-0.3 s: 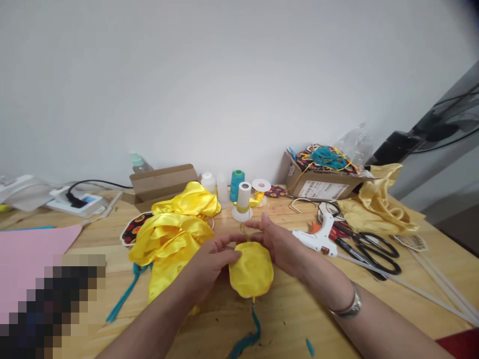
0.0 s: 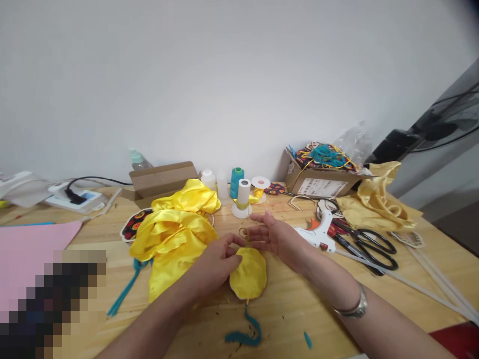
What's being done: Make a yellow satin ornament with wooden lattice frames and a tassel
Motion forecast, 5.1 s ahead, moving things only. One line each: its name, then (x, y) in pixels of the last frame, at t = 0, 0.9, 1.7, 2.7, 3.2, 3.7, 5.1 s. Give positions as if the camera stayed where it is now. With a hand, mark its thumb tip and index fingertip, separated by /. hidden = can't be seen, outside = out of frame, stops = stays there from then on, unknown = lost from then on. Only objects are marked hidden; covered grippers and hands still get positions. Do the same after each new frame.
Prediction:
pale gold satin cloth: (379, 205) (379, 205) (379, 205) (402, 185) (393, 201) (363, 189) (385, 206)
left hand: (244, 256)/(246, 249) (237, 254)/(236, 260) (235, 238)/(235, 237) (236, 241)/(237, 239) (235, 239)/(235, 238) (234, 238)/(234, 237) (235, 253)/(230, 261)
right hand: (263, 209)/(248, 217) (248, 238)/(245, 233) (359, 213)/(357, 215) (412, 169)/(398, 171) (351, 212)/(348, 216) (374, 196)/(372, 205) (257, 288)/(250, 237)

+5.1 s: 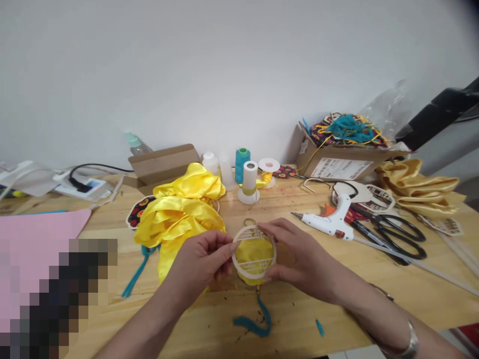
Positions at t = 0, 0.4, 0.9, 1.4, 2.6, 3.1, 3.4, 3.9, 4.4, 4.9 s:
round wooden lattice frame: (254, 252) (256, 264) (257, 265) (257, 261) (254, 261) (227, 227) (223, 225) (247, 219) stops
white hot glue gun: (330, 224) (330, 224) (330, 224) (330, 224) (330, 224) (324, 226) (324, 226) (312, 224) (336, 186) (399, 154)
left hand: (240, 243)/(235, 251) (244, 251)/(243, 257) (249, 270)/(245, 241) (249, 281)/(247, 243) (249, 275)/(245, 240) (229, 237)/(213, 213) (225, 233)/(208, 214) (228, 235)/(221, 234) (232, 241)/(231, 218) (264, 234)/(243, 215)
right hand: (264, 279)/(255, 226) (266, 287)/(259, 241) (265, 287)/(260, 245) (265, 282)/(261, 244) (264, 283)/(259, 238) (346, 217)/(320, 212) (339, 214)/(316, 214) (325, 217)/(309, 214) (338, 205)/(321, 193) (386, 168)/(354, 165)

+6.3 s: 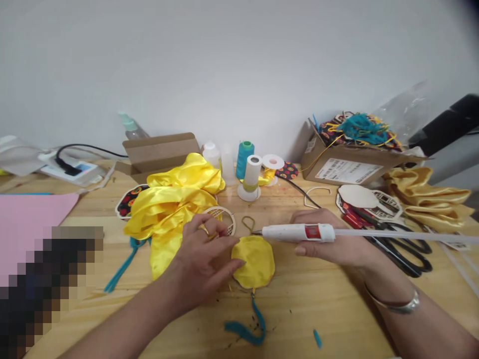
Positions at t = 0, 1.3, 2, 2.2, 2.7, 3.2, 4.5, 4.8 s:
white hot glue gun: (298, 233) (287, 240) (295, 236) (297, 234) (285, 241) (289, 237) (285, 250) (280, 265)
left hand: (235, 253)/(239, 238) (241, 262)/(248, 256) (241, 261)/(249, 255) (241, 262)/(249, 255) (235, 256)/(242, 255) (235, 255)/(242, 257) (221, 254)/(231, 221) (219, 253)/(233, 225)
right hand: (291, 249)/(306, 247) (275, 253)/(299, 251) (285, 248)/(308, 247) (286, 246)/(312, 246) (273, 254)/(298, 252) (277, 249)/(303, 249) (271, 266)/(291, 261) (270, 285)/(289, 272)

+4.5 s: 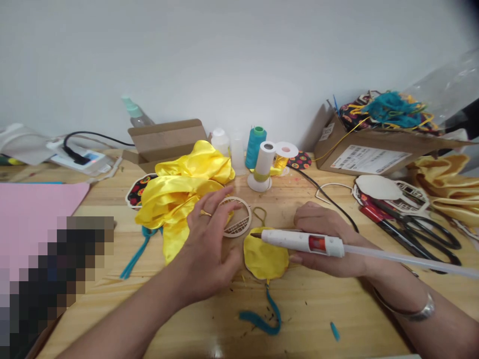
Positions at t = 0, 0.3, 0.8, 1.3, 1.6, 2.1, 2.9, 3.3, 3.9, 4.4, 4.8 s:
white hot glue gun: (302, 242) (297, 258) (296, 262) (314, 266) (311, 266) (327, 262) (326, 267) (331, 259) (339, 248) (340, 239) (332, 234)
left hand: (234, 244)/(243, 211) (231, 244)/(245, 215) (235, 247)/(249, 220) stops
right hand: (287, 259)/(307, 253) (287, 277)/(306, 265) (287, 284)/(306, 268) (308, 289)/(332, 275) (304, 286)/(331, 274) (321, 288)/(349, 272) (319, 292)/(349, 274) unknown

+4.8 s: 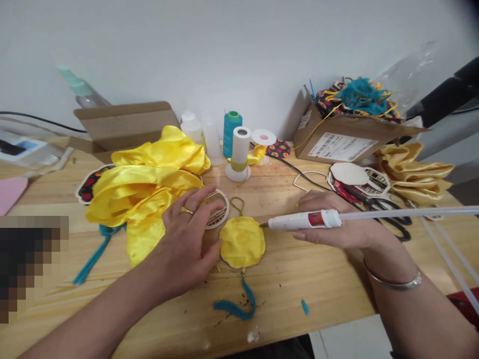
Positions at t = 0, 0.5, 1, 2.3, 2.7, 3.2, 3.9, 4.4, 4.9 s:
round wooden lattice frame: (213, 209) (213, 209) (213, 209) (204, 206) (226, 228) (204, 220) (199, 214) (202, 216) (212, 231)
white hot glue gun: (304, 220) (315, 230) (308, 237) (322, 213) (327, 194) (302, 194) (288, 187) (294, 190) (309, 188)
left hand: (214, 237)/(224, 210) (214, 237)/(224, 209) (214, 237)/(224, 209) (218, 218)/(199, 185) (235, 252)/(220, 202) (200, 211)/(211, 193) (180, 194)/(215, 191) (188, 195)/(221, 195) (200, 203)/(233, 211)
right hand: (294, 236)/(320, 231) (305, 250)/(329, 243) (302, 259)/(317, 251) (317, 230)/(324, 232) (318, 203)/(316, 207) (288, 206)/(302, 203) (292, 201)/(290, 193) (317, 193)/(294, 186) (262, 236)/(248, 182)

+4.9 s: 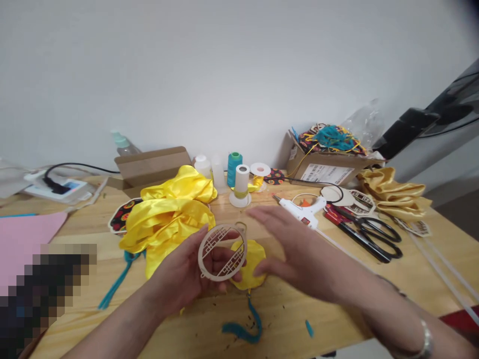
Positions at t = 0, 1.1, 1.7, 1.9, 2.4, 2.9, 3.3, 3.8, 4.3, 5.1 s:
round wooden lattice frame: (222, 252) (231, 258) (240, 240) (244, 243) (244, 246) (245, 254) (247, 261) (249, 252) (249, 258) (248, 263)
left hand: (213, 227)/(240, 234) (220, 234)/(237, 247) (223, 234)/(230, 233) (228, 242)/(234, 235) (228, 245)/(230, 236) (233, 247)/(235, 236) (235, 252)/(237, 239) (241, 267)/(244, 233) (242, 277)/(239, 239) (244, 279)/(240, 247)
right hand: (264, 253)/(251, 209) (250, 277)/(241, 226) (258, 229)/(257, 230) (260, 227)/(259, 229) (254, 230)/(255, 232) (253, 236)/(248, 232) (260, 261)/(246, 242) (260, 270)/(249, 237) (263, 276)/(254, 239) (258, 278)/(254, 246)

